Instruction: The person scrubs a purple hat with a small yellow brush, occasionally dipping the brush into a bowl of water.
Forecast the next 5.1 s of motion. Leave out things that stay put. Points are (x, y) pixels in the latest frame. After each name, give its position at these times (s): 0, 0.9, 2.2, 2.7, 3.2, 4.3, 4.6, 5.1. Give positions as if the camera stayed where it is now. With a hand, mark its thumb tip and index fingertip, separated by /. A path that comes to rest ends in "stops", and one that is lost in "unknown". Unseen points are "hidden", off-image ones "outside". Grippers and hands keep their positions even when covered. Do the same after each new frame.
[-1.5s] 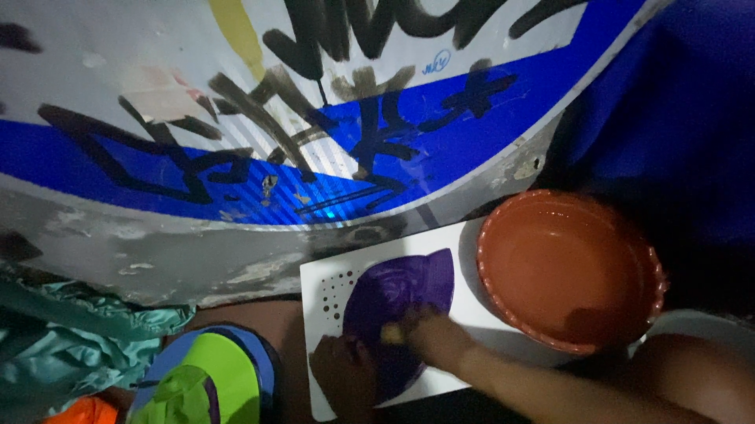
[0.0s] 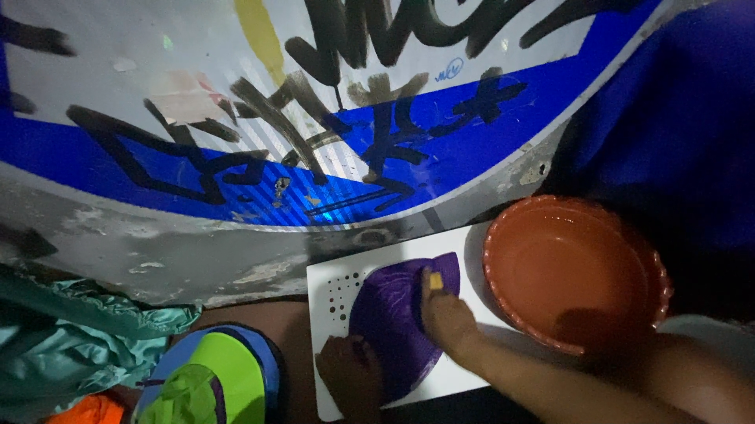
small yellow brush: (434, 286) (399, 359) (441, 287) (416, 349) (427, 328) (421, 334) (401, 390) (416, 340)
right hand: (436, 306)/(426, 272) (402, 370)/(390, 355) (434, 277)/(426, 262) (415, 355)/(416, 352) (408, 357)/(405, 342) (431, 331)/(428, 331) (416, 365)/(411, 358) (433, 335)/(430, 331)

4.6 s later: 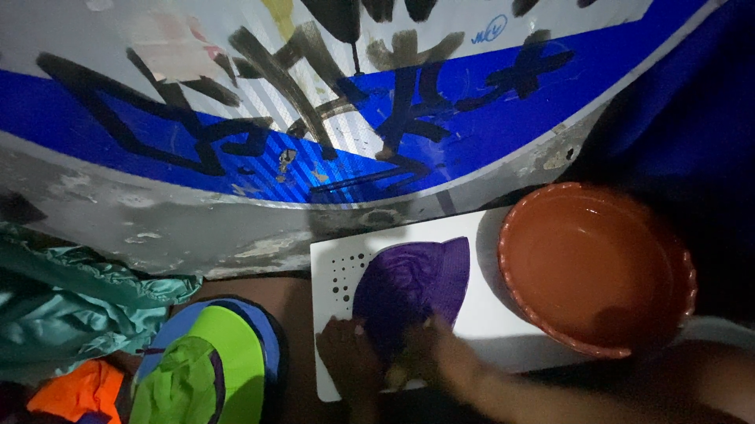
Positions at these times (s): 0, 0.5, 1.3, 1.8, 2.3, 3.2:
small yellow brush: (401, 372) (419, 324) (425, 329) (435, 283) (436, 257) (440, 248)
right hand: (418, 349)/(413, 341) (437, 320)/(434, 315) (414, 356)/(423, 340) (443, 276)/(434, 260) (448, 274)/(441, 246) (452, 283)/(430, 251)

